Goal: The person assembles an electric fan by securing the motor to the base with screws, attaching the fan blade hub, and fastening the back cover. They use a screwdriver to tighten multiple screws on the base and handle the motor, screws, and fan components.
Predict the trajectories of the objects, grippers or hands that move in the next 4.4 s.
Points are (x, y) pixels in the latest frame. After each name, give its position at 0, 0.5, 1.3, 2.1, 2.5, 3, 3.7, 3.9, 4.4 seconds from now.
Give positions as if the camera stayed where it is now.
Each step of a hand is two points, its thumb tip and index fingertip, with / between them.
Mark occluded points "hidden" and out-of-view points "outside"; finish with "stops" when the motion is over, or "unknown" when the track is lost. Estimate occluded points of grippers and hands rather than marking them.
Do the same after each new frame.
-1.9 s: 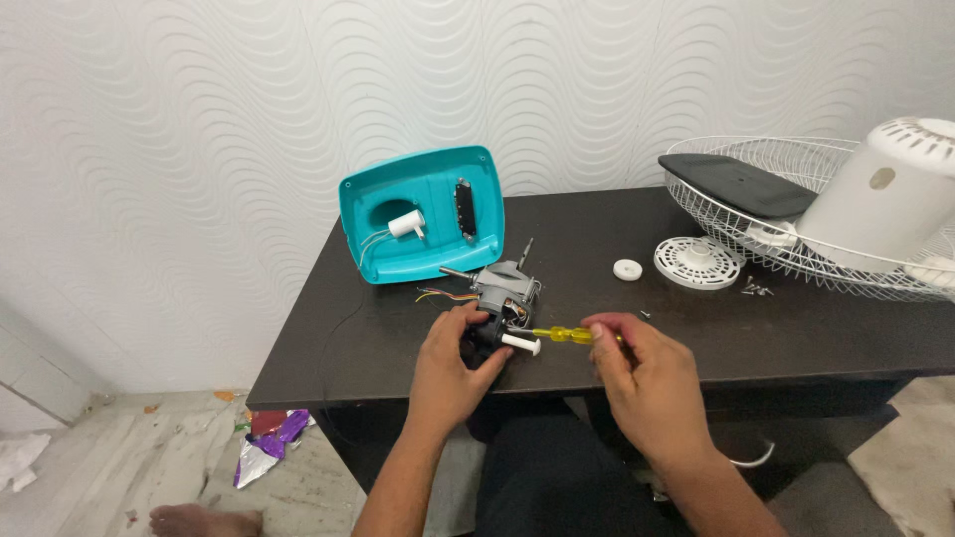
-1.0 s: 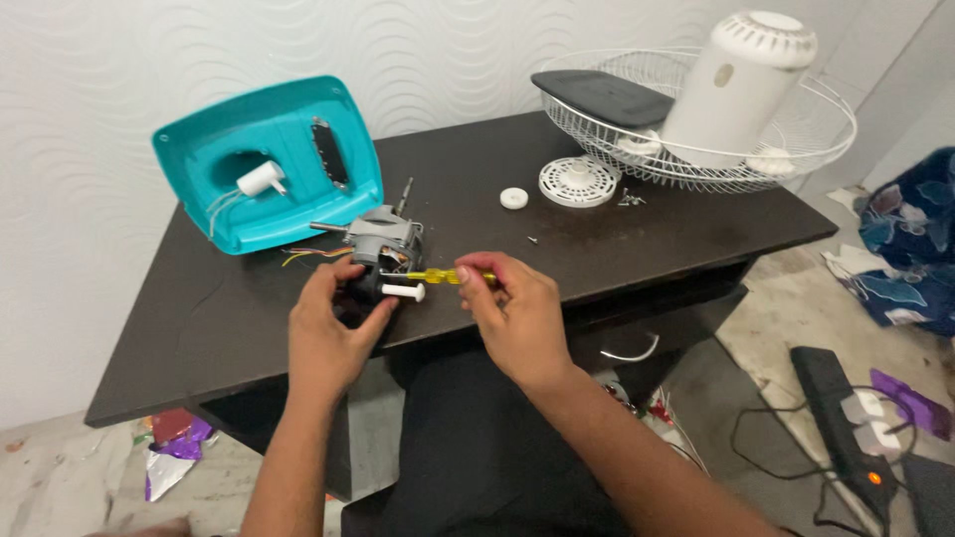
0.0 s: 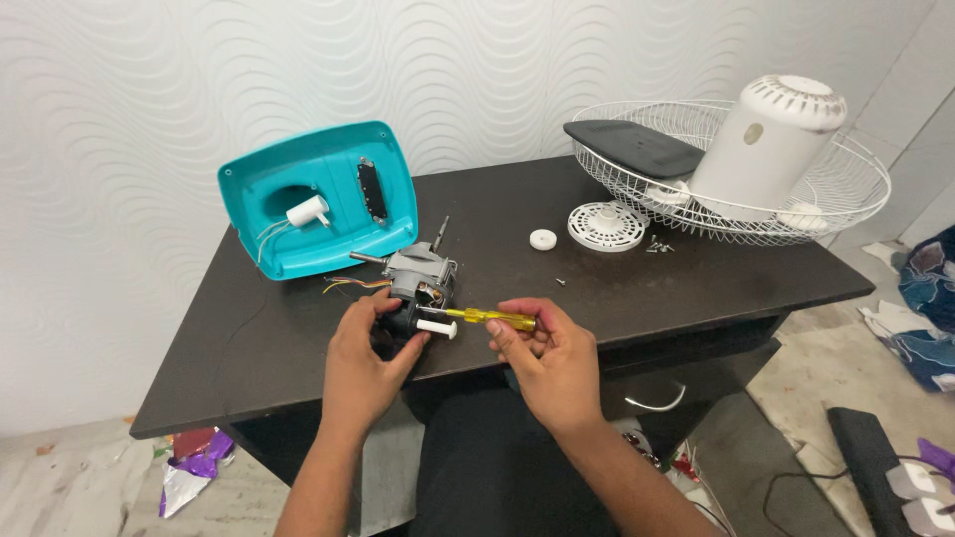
yellow screwdriver: (480, 315) (480, 317) (477, 323) (482, 325) (469, 337) (473, 337) (476, 338) (477, 341) (480, 331)
left hand: (424, 337)/(392, 303) (424, 337)/(393, 304) (422, 340)/(393, 305) (417, 350)/(389, 295) (418, 348)/(378, 296) (421, 352)/(384, 301) (423, 355)/(384, 305) (426, 354)/(384, 305) (408, 365)/(380, 297)
right hand: (496, 325)/(499, 309) (494, 327)/(499, 312) (493, 321)/(496, 342) (486, 333)/(504, 315) (487, 334)/(489, 343) (484, 330)/(479, 328) (473, 350)/(483, 326) (480, 343)/(480, 345) (492, 320)/(485, 337)

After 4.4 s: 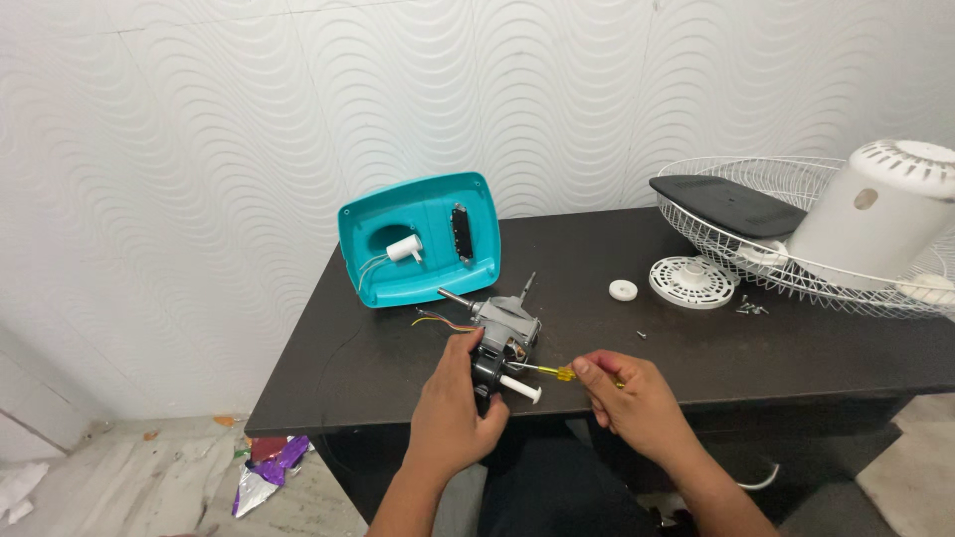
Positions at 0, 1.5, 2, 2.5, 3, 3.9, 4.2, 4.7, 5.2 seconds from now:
yellow screwdriver: (566, 373) (570, 388) (570, 390) (567, 391) (564, 394) (616, 330) (644, 357) stops
left hand: (496, 398)/(476, 331) (500, 376)/(486, 326) (500, 378)/(490, 336) (500, 380)/(490, 336) (500, 384)/(482, 337) (498, 401)/(480, 337) (485, 393)/(480, 337) (492, 403)/(485, 343) (503, 401)/(484, 359)
right hand: (579, 363)/(569, 379) (581, 380)/(576, 395) (582, 377)/(577, 393) (576, 381)/(571, 394) (567, 390)/(565, 398) (604, 354)/(614, 337) (501, 374)/(506, 354) (525, 383)/(528, 372) (526, 395)/(514, 364)

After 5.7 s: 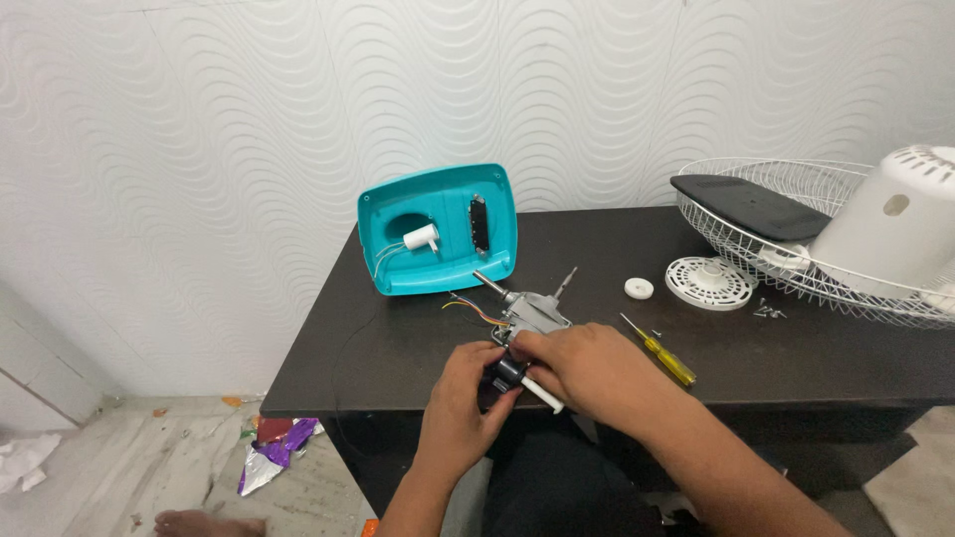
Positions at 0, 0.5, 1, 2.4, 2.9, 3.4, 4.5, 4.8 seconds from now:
yellow screwdriver: (661, 351) (661, 351) (661, 351) (653, 342) (595, 361) (596, 325) (556, 335) (557, 330)
left hand: (517, 393)/(500, 351) (519, 396)/(503, 358) (516, 402)/(516, 359) stops
right hand: (530, 376)/(521, 348) (536, 374)/(536, 364) (544, 369)/(542, 359) (645, 357)/(662, 337) (594, 375)/(590, 355) (605, 332)/(595, 316) (542, 371)/(536, 372) (543, 370)/(540, 374)

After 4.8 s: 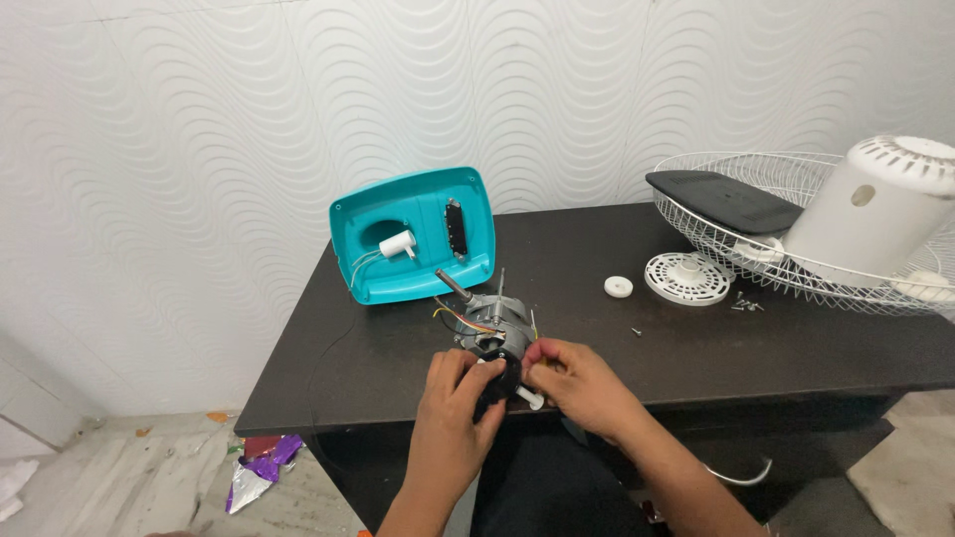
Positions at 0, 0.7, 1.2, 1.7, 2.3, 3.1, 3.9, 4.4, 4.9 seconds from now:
grey and black fan motor: (494, 334) (505, 319) (556, 266) (561, 249) (561, 249) (553, 260) (567, 274) (568, 265) (568, 262)
yellow screwdriver: (536, 334) (709, 308) (698, 325) stops
teal fan base: (413, 236) (413, 236) (413, 236) (413, 236) (413, 236) (413, 236) (387, 261) (365, 272) (376, 283)
left hand: (500, 409)/(497, 364) (502, 360)/(483, 327) (538, 303)/(522, 269) (654, 404)/(658, 317) (595, 530)/(674, 442) (440, 314)/(370, 293) (318, 287)/(330, 295) (290, 292)/(300, 300) (297, 293)/(319, 309)
right hand: (527, 373)/(524, 377) (691, 335)/(706, 334) (748, 331)/(751, 327) (657, 342)/(648, 325) (632, 351)/(631, 338) (568, 304)/(576, 277) (603, 294)/(603, 283) (603, 286)/(606, 276) (600, 285)/(601, 266)

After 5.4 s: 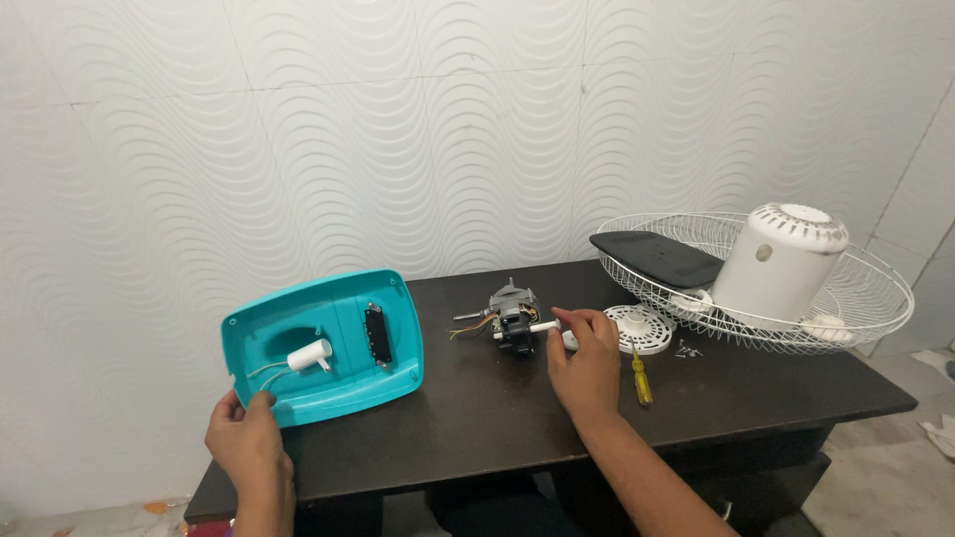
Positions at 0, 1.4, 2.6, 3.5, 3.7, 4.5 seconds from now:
teal fan base: (324, 348) (331, 348) (296, 338) (202, 376) (192, 375) (260, 286)
black base cover plate: (658, 258) (649, 262) (501, 180) (346, 335) (342, 346) (353, 348)
left hand: (265, 396)/(248, 389) (253, 366)/(264, 372) (264, 382)/(253, 365) (240, 374)/(255, 360) (222, 376)/(258, 359) (308, 361)/(282, 358)
right hand: (552, 332)/(556, 314) (605, 268)/(630, 250) (537, 215)/(527, 193) (448, 356)/(398, 326) (436, 365)/(400, 331) (432, 349)/(446, 321)

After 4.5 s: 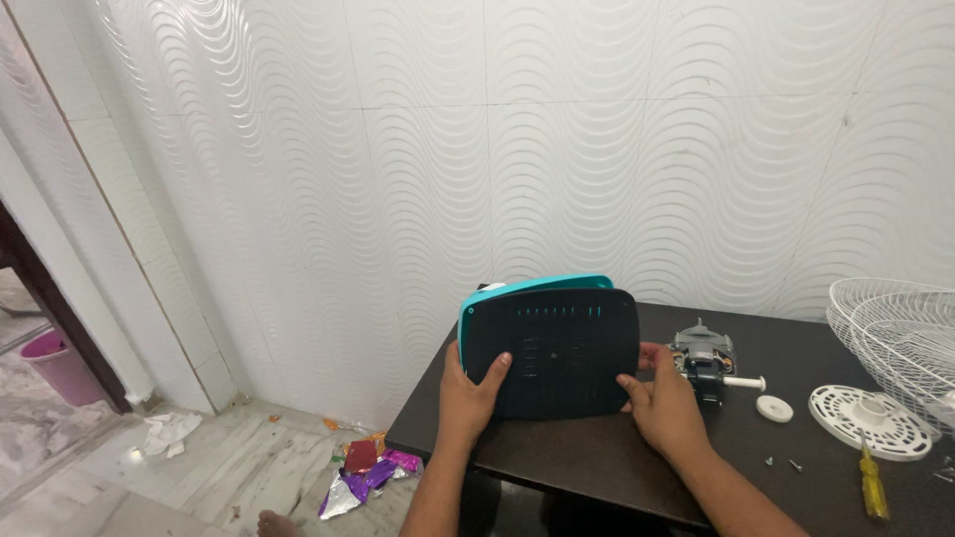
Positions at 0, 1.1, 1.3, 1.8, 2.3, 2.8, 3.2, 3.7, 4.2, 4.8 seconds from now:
teal fan base: (537, 285) (544, 290) (544, 291) (532, 284) (532, 291) (560, 306) (529, 293) (521, 300) (513, 306) (522, 291)
black base cover plate: (551, 355) (557, 357) (552, 359) (552, 357) (554, 363) (561, 380) (550, 361) (553, 347) (568, 360) (560, 353)
left hand: (508, 355)/(481, 344) (520, 361)/(494, 339) (514, 360)/(491, 345) (499, 358)/(491, 347) (503, 362)/(495, 354) (509, 371)/(505, 356) (496, 361)/(482, 358) (502, 364)/(506, 368) (475, 359)/(484, 357) (485, 366)/(493, 362)
right hand: (621, 378)/(640, 353) (625, 373)/(641, 348) (617, 379)/(640, 339) (634, 368)/(631, 354) (639, 368)/(632, 363) (660, 363)/(644, 379) (623, 382)/(611, 386) (652, 367)/(621, 390) (671, 356)/(634, 394) (658, 357)/(637, 372)

